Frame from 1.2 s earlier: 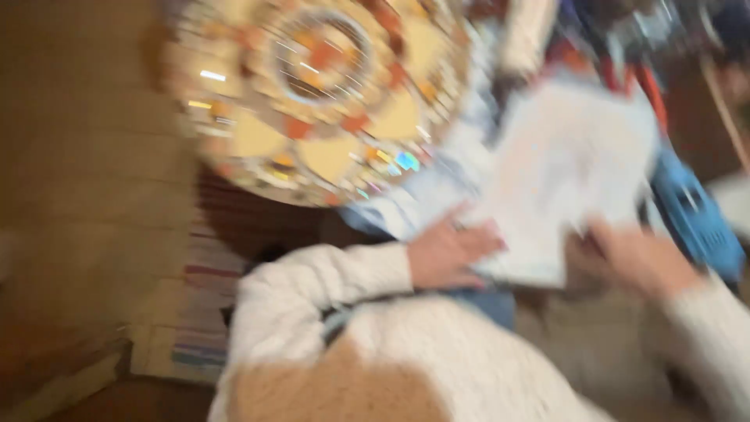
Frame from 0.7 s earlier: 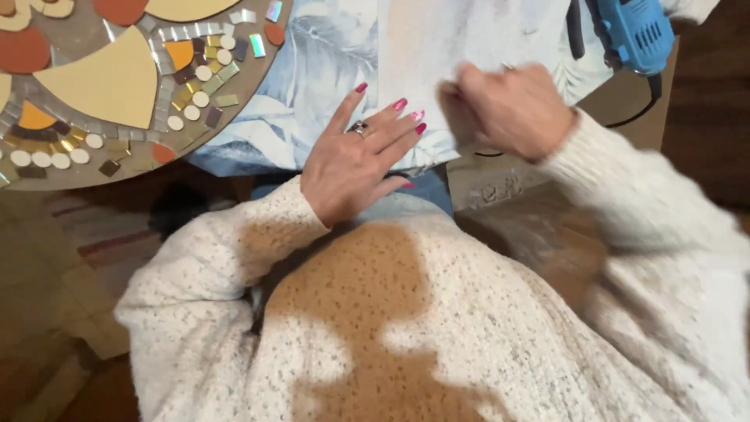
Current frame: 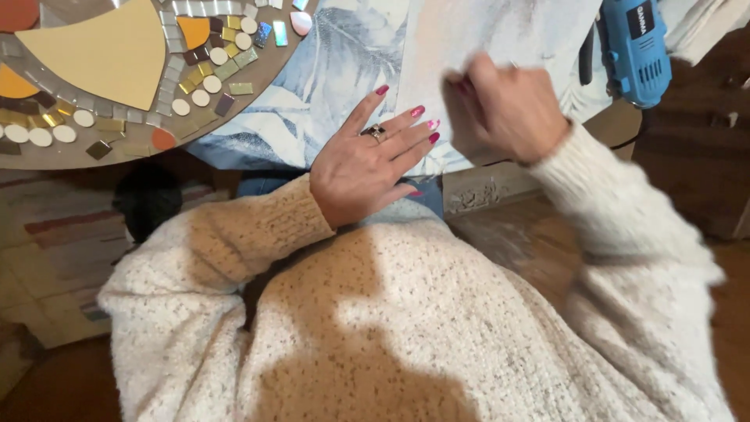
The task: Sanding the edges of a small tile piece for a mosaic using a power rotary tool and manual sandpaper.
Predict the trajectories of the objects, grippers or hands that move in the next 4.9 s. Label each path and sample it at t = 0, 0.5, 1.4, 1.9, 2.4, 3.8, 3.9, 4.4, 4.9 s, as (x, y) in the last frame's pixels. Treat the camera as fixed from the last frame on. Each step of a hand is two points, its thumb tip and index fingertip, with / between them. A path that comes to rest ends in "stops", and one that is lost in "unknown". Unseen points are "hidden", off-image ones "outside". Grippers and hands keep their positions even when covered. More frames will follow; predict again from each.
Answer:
small reddish-brown tile piece: (455, 87) (464, 21) (519, 128) (449, 29) (472, 102) (532, 147) (528, 148) (511, 133) outside
left hand: (415, 191)/(429, 134) (419, 193)/(436, 135) (427, 187)/(443, 134) (420, 191)/(445, 131) (423, 194)/(441, 129) (458, 179)/(465, 125) (460, 179)/(472, 126) (455, 185)/(470, 118) (439, 195)/(454, 116)
right hand: (452, 79)/(474, 83) (468, 34)/(467, 5) (529, 128)/(527, 130) (450, 25)/(460, 17) (478, 93)/(488, 92) (548, 146)/(543, 146) (542, 149)/(535, 148) (513, 133)/(511, 136) outside

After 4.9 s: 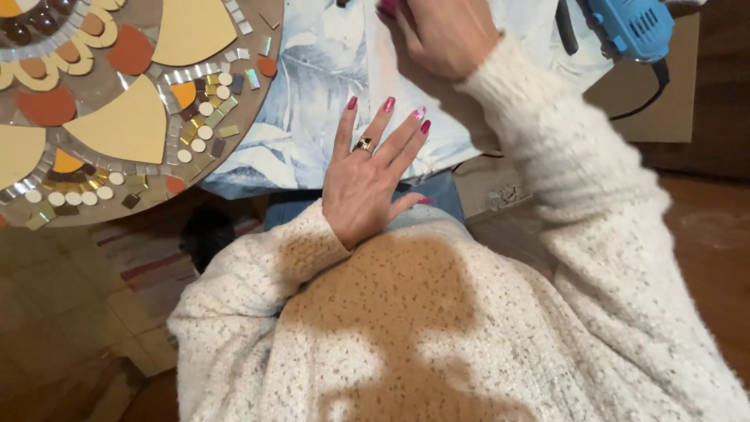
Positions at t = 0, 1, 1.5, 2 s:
small reddish-brown tile piece: (387, 13) (491, 129) (484, 127) (477, 136)
left hand: (429, 200)/(425, 125) (455, 168)/(460, 104) (458, 184)/(471, 118) (451, 181)/(452, 123)
right hand: (391, 4)/outside (507, 127)/(500, 130) (480, 148)/(478, 135) (479, 148)/(472, 137)

